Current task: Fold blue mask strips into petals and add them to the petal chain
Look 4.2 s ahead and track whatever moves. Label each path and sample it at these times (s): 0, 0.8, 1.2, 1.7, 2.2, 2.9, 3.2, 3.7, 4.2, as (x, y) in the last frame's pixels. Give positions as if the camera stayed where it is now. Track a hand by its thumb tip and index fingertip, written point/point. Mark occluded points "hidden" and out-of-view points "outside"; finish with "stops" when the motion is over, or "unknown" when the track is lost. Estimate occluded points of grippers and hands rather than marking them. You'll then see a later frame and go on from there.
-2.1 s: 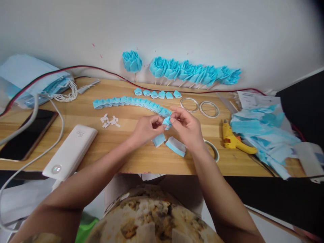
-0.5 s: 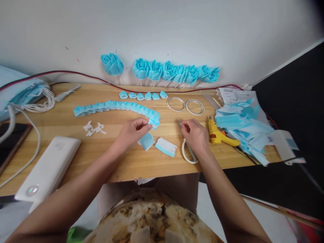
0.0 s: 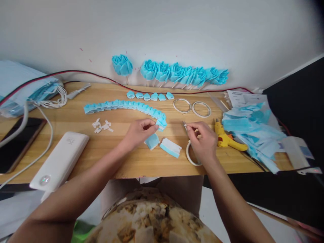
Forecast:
small white piece of tape: (185, 126) (164, 127) (163, 127) hidden hidden hidden hidden hidden hidden
left hand: (159, 126)/(154, 132) (159, 128)/(154, 134) (159, 128)/(154, 134) (159, 127)/(152, 134) (155, 127)/(149, 133) (158, 122)/(152, 132) (157, 120)/(152, 131) (159, 124)/(153, 128) (157, 124)/(152, 129)
right hand: (189, 126)/(185, 126) (170, 129)/(163, 129) (169, 130)/(162, 129) (167, 129)/(163, 130) (164, 129)/(159, 131) (165, 125)/(161, 127) (165, 125)/(161, 126) (165, 125)/(160, 126) (161, 127)/(157, 127)

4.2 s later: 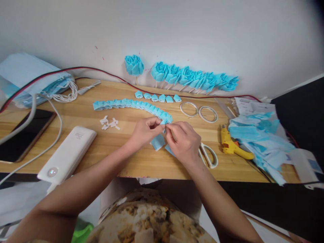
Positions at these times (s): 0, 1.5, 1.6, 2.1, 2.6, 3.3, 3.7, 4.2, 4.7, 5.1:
folded blue mask petal: (165, 125) (170, 123) (171, 124) (166, 117) (168, 116) (161, 118) (160, 119) (159, 119) (166, 117) (161, 113)
white-handled scissors: (204, 149) (204, 149) (204, 149) (201, 147) (207, 136) stops
small white piece of tape: hidden (171, 124) (170, 123) (166, 119) (168, 119) hidden hidden hidden (167, 119) (162, 114)
left hand: (165, 126)/(160, 130) (166, 127)/(162, 129) (167, 130)/(163, 131) (164, 123)/(159, 125) (167, 123)/(160, 126) (164, 121)/(160, 121) (165, 120)/(156, 123) (163, 119)/(156, 123) (164, 120)/(160, 122) (159, 118)/(155, 121)
right hand: (169, 129)/(165, 129) (174, 121)/(170, 112) (169, 124)/(168, 113) (203, 147)/(202, 137) (202, 136)/(199, 129) (162, 125)/(170, 128) (163, 127)/(167, 131) (165, 123)/(163, 126) (170, 118)/(170, 121) (172, 113)/(168, 113)

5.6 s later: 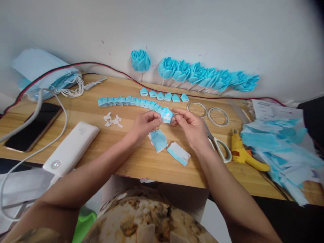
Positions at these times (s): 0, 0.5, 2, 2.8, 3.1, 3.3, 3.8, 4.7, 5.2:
left hand: (164, 120)/(159, 122) (166, 121)/(163, 123) (166, 124)/(164, 126) (164, 120)/(160, 123) (167, 121)/(164, 125) (170, 123)/(165, 121) (166, 126)/(160, 128) (164, 118)/(164, 115) (162, 122)/(160, 123)
right hand: (174, 117)/(172, 111) (172, 118)/(172, 121) (169, 124)/(169, 128) (178, 116)/(176, 115) (169, 123)/(167, 111) (167, 124)/(166, 113) (166, 126)/(163, 117) (173, 120)/(173, 123) (178, 118)/(175, 118)

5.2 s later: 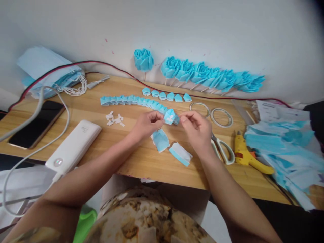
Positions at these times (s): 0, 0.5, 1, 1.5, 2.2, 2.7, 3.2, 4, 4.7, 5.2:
small white piece of tape: (171, 118) hidden hidden hidden hidden hidden hidden hidden (174, 120) (128, 114)
left hand: (165, 122)/(163, 122) (168, 124)/(165, 124) stops
right hand: (181, 117)/(177, 118) (172, 122)/(169, 125) (174, 122)/(171, 126) (175, 121)/(173, 109) (176, 120)/(174, 111) (172, 122)/(168, 124) (170, 123)/(167, 125) (172, 123)/(168, 125) (177, 120)/(175, 123) (134, 110)/(131, 115)

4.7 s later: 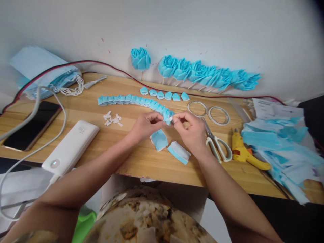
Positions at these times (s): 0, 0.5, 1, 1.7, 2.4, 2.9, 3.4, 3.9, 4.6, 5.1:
small white piece of tape: (172, 119) (126, 113) hidden hidden hidden hidden hidden hidden hidden hidden
right hand: (175, 118)/(173, 122) (132, 110)/(129, 114) (126, 88)/(117, 88) (171, 113)/(171, 116) (169, 118)/(168, 122) (168, 119)/(166, 123) (168, 119)/(166, 123) (169, 118)/(168, 121) (167, 121)/(169, 125) (168, 121)/(169, 125)

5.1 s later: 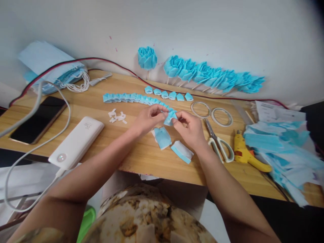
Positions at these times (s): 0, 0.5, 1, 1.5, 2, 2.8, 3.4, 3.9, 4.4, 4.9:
left hand: (168, 116)/(168, 114) (166, 117)/(164, 118) (168, 118)/(167, 119) (169, 118)/(167, 118) (169, 118)/(166, 118) (170, 119)/(167, 120) (170, 116)/(168, 113) (167, 118)/(166, 120) (169, 117)/(171, 120) (167, 115)/(169, 118)
right hand: (173, 120)/(174, 124) (175, 118)/(173, 121) (173, 119)/(172, 122) (174, 119)/(172, 122) (173, 118)/(170, 121) (175, 117)/(174, 108) (174, 118)/(171, 107) (172, 120)/(167, 112) (176, 116)/(173, 107) (173, 117)/(172, 106)

